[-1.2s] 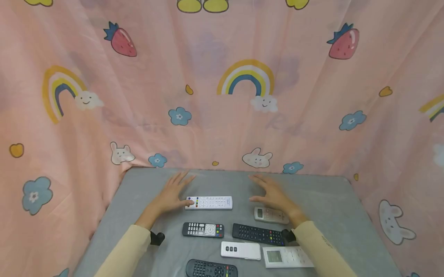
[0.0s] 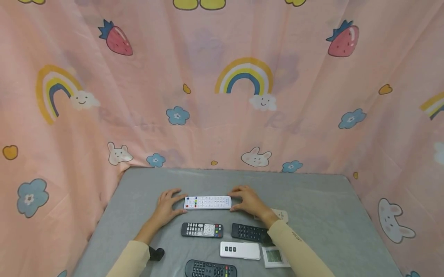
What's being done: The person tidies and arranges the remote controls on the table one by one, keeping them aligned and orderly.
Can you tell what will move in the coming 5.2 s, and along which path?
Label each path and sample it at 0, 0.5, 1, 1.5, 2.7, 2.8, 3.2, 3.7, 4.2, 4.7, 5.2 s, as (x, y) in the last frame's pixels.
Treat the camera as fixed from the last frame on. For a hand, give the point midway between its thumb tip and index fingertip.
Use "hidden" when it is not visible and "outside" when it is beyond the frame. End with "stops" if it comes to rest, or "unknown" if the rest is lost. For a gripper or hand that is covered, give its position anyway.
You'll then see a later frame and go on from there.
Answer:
long white TV remote: (207, 202) (206, 197) (204, 191) (204, 188) (202, 190) (202, 190) (200, 191) stops
left hand: (194, 202) (192, 193) (190, 185) (192, 178) (197, 172) (198, 172) (198, 172) (199, 172) stops
right hand: (235, 202) (233, 199) (229, 198) (226, 196) (214, 202) (214, 202) (212, 203) (211, 204) stops

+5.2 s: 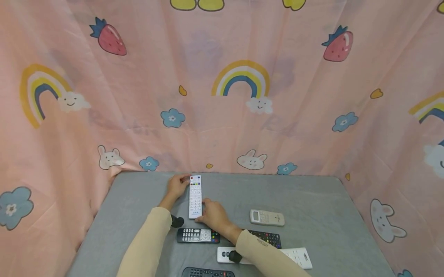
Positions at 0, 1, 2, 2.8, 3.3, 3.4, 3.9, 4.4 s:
short black remote with white buttons: (198, 235) (198, 235) (199, 235) (203, 224) (209, 214) (210, 213) (213, 206) (214, 199)
left hand: (197, 177) (192, 192) (187, 233) (191, 231) (201, 228) (203, 227) (207, 221) (213, 215)
right hand: (205, 211) (218, 213) (222, 235) (227, 215) (230, 198) (231, 196) (230, 189) (227, 183)

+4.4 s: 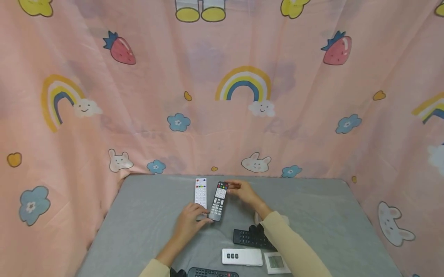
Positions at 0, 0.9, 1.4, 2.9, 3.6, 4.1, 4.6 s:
left hand: (217, 216) (219, 214) (220, 215) (216, 214) (233, 226) (242, 233) (242, 235)
right hand: (232, 185) (228, 185) (227, 186) (229, 185) (251, 200) (281, 227) (285, 235)

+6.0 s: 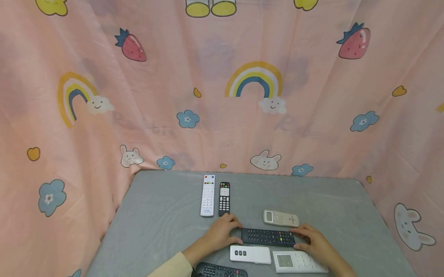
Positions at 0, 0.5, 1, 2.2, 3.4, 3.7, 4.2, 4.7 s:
long black TV remote: (268, 238) (269, 236) (270, 222) (259, 214) (247, 201) (244, 199) stops
left hand: (249, 234) (250, 232) (249, 224) (247, 229) (245, 219) (244, 217) stops
right hand: (295, 238) (298, 235) (299, 214) (280, 196) (258, 180) (255, 178) (249, 178) (250, 178)

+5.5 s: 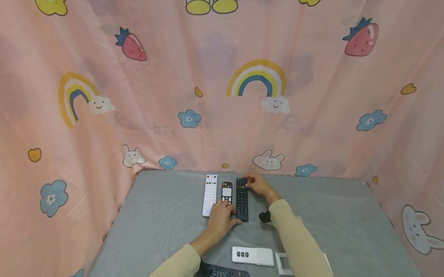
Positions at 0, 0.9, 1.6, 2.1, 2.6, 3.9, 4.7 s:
small beige remote with screen: (281, 223) (281, 223) (281, 223) (281, 223) (285, 221) (284, 212) (270, 206)
left hand: (244, 217) (243, 214) (240, 217) (260, 210) (275, 213) (273, 206) (262, 195)
right hand: (251, 180) (253, 181) (267, 188) (295, 203) (304, 220) (301, 214) (287, 213)

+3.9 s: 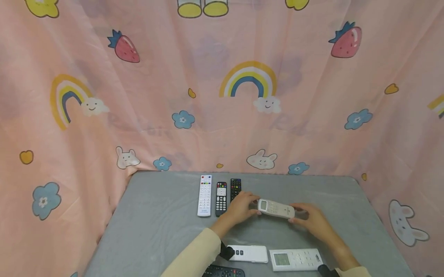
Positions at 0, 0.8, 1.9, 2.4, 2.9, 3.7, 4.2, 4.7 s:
small beige remote with screen: (276, 209) (263, 203) (254, 199) (252, 200) stops
left hand: (267, 204) (256, 194) (250, 184) (251, 185) (252, 185) (253, 187) (252, 188) (256, 185)
right hand: (294, 211) (280, 210) (264, 206) (262, 207) (260, 209) (261, 211) (260, 212) (261, 208)

